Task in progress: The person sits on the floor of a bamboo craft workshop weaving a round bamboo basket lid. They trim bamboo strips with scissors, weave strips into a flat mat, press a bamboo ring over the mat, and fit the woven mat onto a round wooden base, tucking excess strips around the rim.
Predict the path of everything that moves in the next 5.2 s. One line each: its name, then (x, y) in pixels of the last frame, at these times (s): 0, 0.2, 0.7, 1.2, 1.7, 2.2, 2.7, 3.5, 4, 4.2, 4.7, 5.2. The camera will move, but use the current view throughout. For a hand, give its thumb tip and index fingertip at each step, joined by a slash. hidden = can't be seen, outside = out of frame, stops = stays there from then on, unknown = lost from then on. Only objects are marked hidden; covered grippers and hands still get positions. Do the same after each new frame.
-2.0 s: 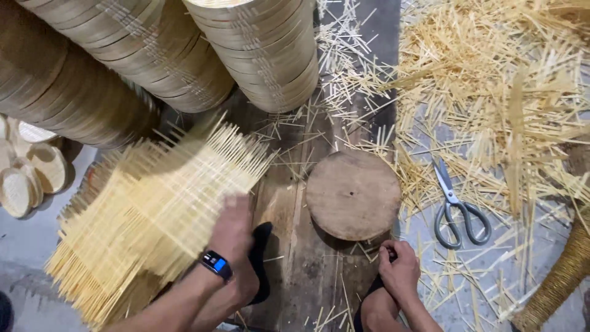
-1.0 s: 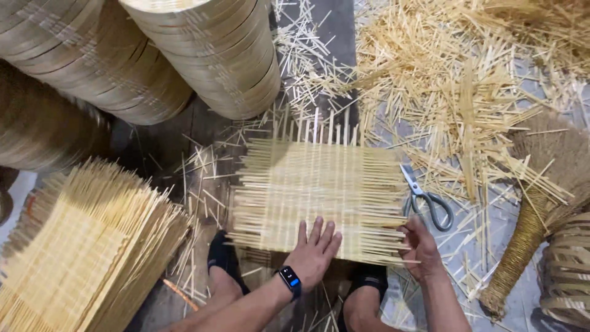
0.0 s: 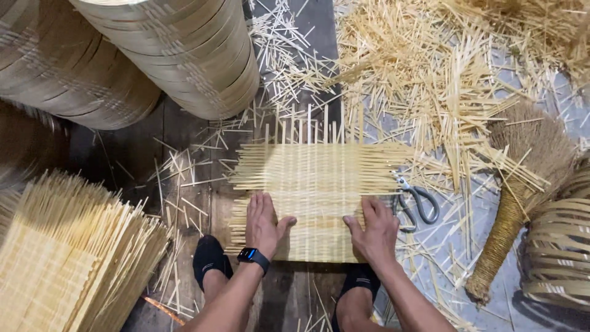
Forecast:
woven bamboo mat: (315, 198) (313, 196) (310, 188) (316, 184) (315, 189) (312, 206) stops
thin bamboo ring: hidden hidden hidden outside outside (523, 219) (320, 248) (332, 219) (320, 174) (324, 192) stops
thin bamboo ring: hidden hidden hidden hidden (558, 323) (560, 318) (562, 312) stops
left hand: (293, 217)/(264, 193) (293, 214)/(266, 187) (302, 233)/(319, 207) (304, 233)/(325, 204) (312, 245)/(326, 203) (432, 266)/(441, 217) (316, 171)/(337, 233) (264, 152)/(272, 166) (252, 165)/(265, 162) (274, 183)/(270, 180) (277, 189)/(271, 187) (275, 190)/(270, 186)
right hand: (346, 217)/(363, 197) (345, 216)/(363, 196) (438, 237)/(460, 228) (581, 303)/outside outside outside/(571, 264) (331, 251)/(332, 245) (419, 158)/(396, 171) (385, 175)/(384, 167) (375, 186)/(378, 173) (371, 190)/(376, 183) (372, 188)/(377, 183)

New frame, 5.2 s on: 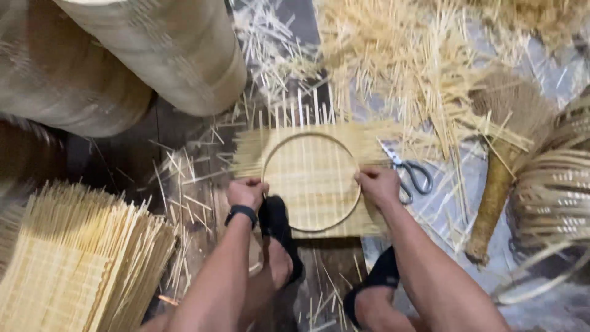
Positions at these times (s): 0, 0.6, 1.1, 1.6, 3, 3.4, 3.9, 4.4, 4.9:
woven bamboo mat: (311, 177) (305, 151) (303, 116) (310, 123) (336, 137) (311, 142) (340, 122) (338, 113) (338, 123)
thin bamboo ring: (311, 182) (313, 185) (312, 179) (313, 179) (323, 169) (315, 177) (315, 188) (319, 188) (323, 192)
metal scissors: (406, 171) (406, 171) (406, 171) (406, 171) (399, 169) (396, 185) (397, 186) (375, 171) (367, 165)
round wooden base: hidden hidden hidden hidden (323, 167) (315, 176) (318, 184) (322, 183) (326, 191)
left hand: (264, 183)/(259, 180) (293, 153)/(288, 142) (306, 139)/(306, 137) (308, 127)/(299, 140) (317, 206)/(318, 199) (334, 181)/(307, 150) (331, 209)/(330, 180) (336, 198)/(304, 160) (331, 203)/(317, 157)
right hand: (358, 173)/(363, 168) (312, 214)/(320, 178) (307, 194)/(303, 177) (323, 135)/(322, 133) (406, 195)/(411, 188) (399, 205)/(408, 192) (397, 202)/(405, 190) (386, 188)/(391, 177) (381, 179)/(388, 165)

